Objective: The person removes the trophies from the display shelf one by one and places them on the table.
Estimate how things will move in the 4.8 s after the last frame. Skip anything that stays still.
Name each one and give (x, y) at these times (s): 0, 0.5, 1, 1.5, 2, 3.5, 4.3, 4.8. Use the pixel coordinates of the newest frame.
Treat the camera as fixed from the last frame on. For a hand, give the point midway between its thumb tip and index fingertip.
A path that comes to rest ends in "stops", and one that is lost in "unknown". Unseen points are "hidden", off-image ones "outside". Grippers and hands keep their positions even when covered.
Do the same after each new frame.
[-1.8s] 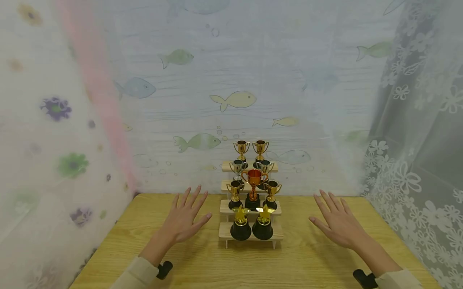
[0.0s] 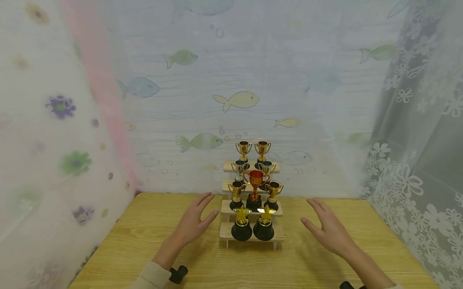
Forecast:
left hand: (215, 202) (217, 202) (221, 203) (224, 204) stops
right hand: (301, 207) (296, 209) (289, 213) (281, 216) (275, 221) (259, 223) (263, 222) (266, 221)

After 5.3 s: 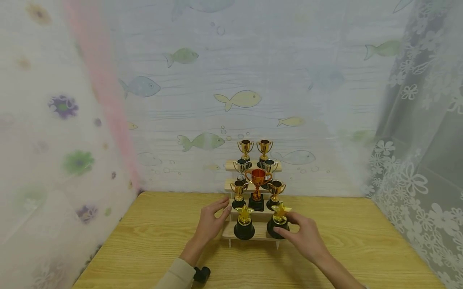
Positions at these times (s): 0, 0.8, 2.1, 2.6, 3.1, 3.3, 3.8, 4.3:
gold star trophy with black base: (279, 222) (287, 219) (304, 212) (309, 208) (314, 205) (315, 204) (319, 204) (321, 204)
right hand: (273, 220) (282, 218) (300, 211) (306, 207) (311, 204) (312, 203) (316, 203) (317, 203)

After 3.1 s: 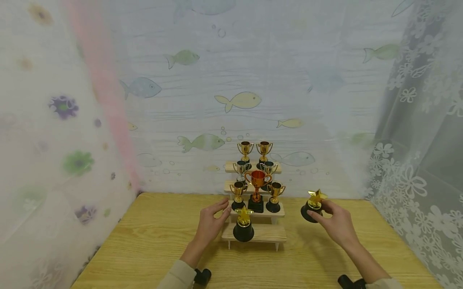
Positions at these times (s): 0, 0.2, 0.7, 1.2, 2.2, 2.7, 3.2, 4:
gold star trophy with black base: (313, 206) (315, 206) (318, 205) (320, 206) (323, 209) stops
right hand: (310, 206) (311, 205) (315, 205) (316, 205) (320, 208) (320, 210) (320, 211) (328, 214)

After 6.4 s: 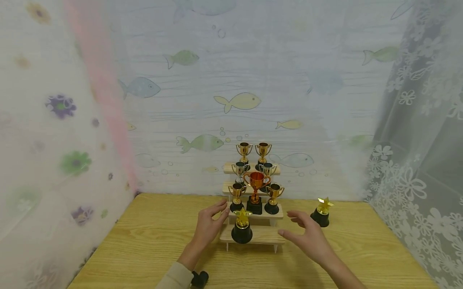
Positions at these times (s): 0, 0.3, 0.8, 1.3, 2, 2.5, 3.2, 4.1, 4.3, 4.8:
gold star trophy with black base: (242, 227) (242, 227) (242, 227) (242, 227) (242, 227) (242, 226) (242, 226) (245, 226) (247, 226) (254, 227)
right hand: (280, 220) (270, 221) (259, 223) (249, 226) (239, 228) (238, 226) (238, 226) (240, 227) (242, 227) (248, 228)

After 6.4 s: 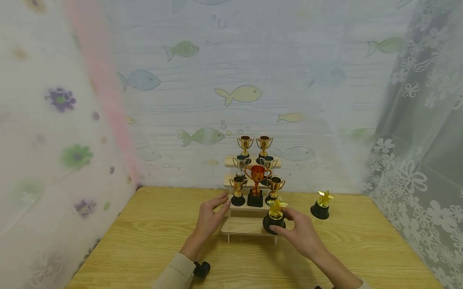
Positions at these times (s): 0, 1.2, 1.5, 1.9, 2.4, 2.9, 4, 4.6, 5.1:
gold star trophy with black base: (275, 218) (288, 213) (291, 212) (294, 210) (297, 207) (301, 201) stops
right hand: (270, 217) (284, 214) (287, 212) (291, 210) (295, 206) stops

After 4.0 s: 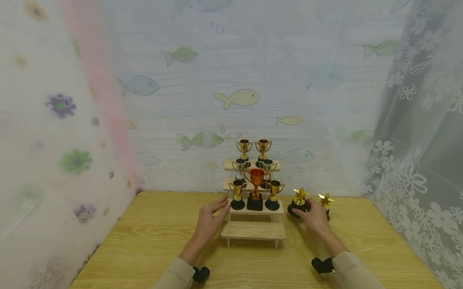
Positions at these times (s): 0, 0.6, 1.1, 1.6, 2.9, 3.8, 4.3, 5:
right hand: (296, 205) (296, 205) (296, 207) (297, 208) (304, 210) (298, 209) (295, 208) (286, 205)

